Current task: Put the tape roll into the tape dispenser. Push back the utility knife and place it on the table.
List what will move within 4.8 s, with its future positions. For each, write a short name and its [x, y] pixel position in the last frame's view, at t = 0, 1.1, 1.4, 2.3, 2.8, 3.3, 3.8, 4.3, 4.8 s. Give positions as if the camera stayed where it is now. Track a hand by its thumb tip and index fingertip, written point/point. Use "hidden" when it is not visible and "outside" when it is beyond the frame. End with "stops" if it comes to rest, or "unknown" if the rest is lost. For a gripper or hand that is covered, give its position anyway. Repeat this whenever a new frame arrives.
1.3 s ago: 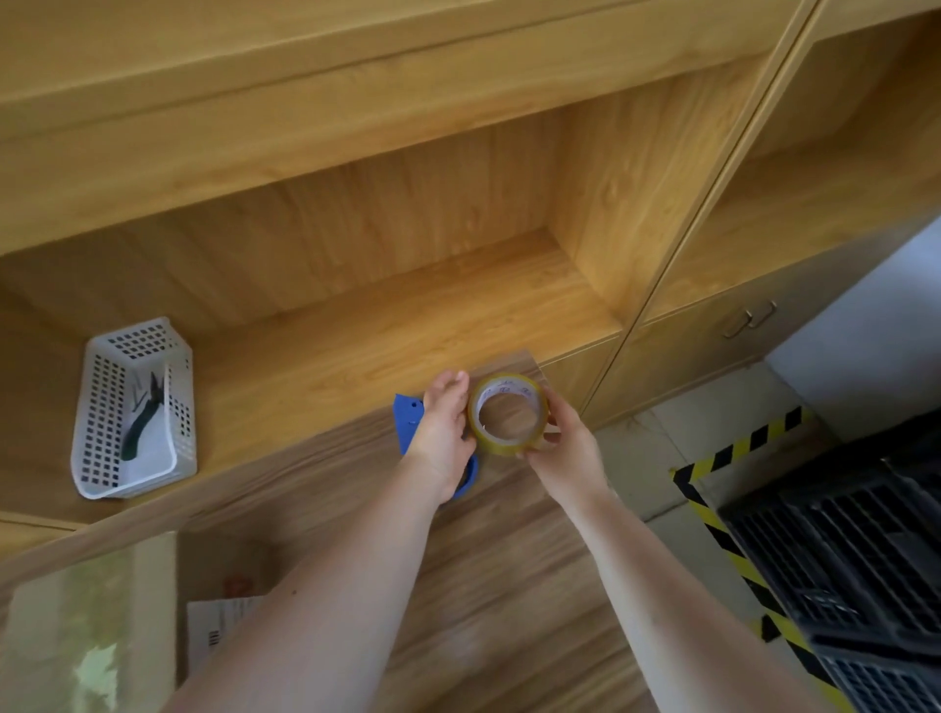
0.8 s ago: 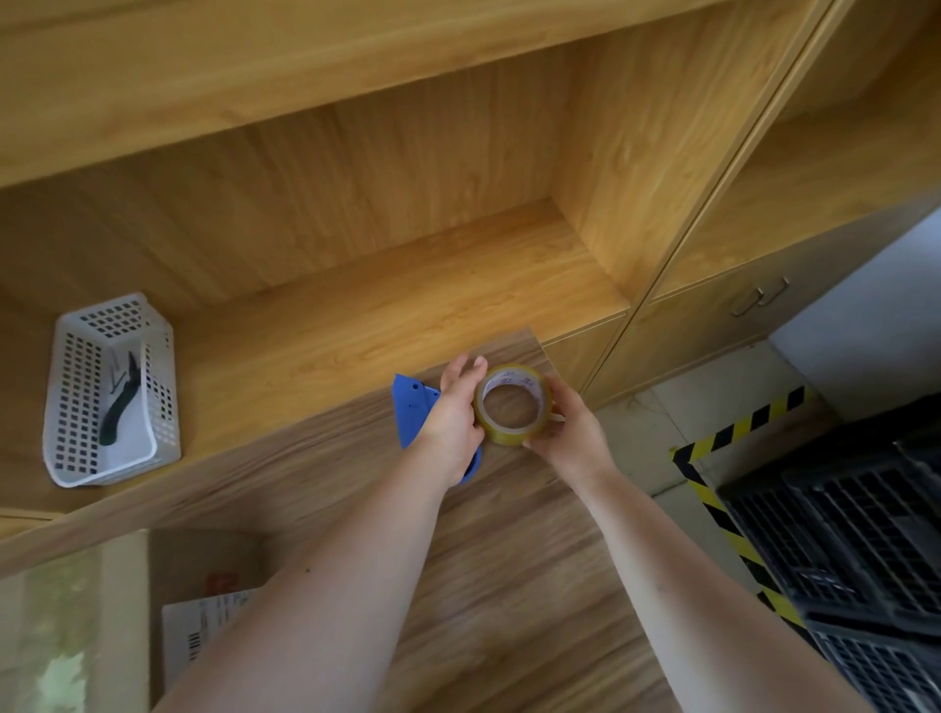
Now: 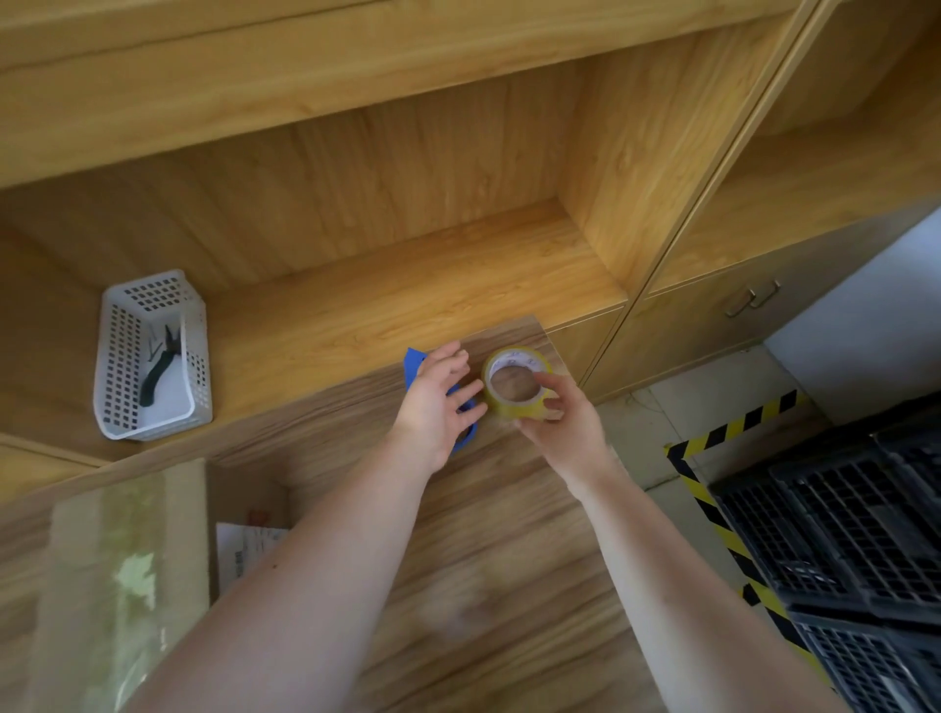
orange and black utility knife: hidden outside outside outside outside outside [355, 694] [324, 592] [352, 473]
left hand: [464, 360]/[463, 345] outside outside outside outside [337, 686]/[363, 672] [322, 614]/[345, 631] [291, 517]/[308, 533] [321, 440]/[345, 442]
right hand: [516, 417]/[528, 378] outside outside outside outside outside outside/[337, 684] [339, 666]/[327, 645] [376, 532]/[368, 516]

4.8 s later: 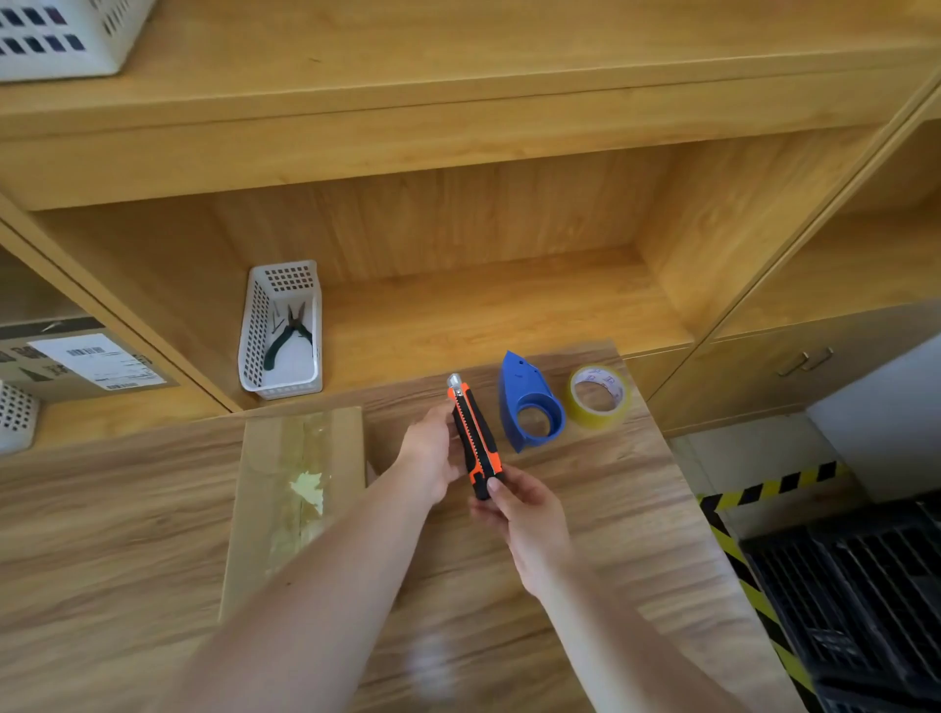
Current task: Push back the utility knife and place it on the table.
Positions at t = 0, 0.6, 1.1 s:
right hand: [492, 486]/[486, 473] [488, 454]/[491, 443] [481, 465]/[481, 447]

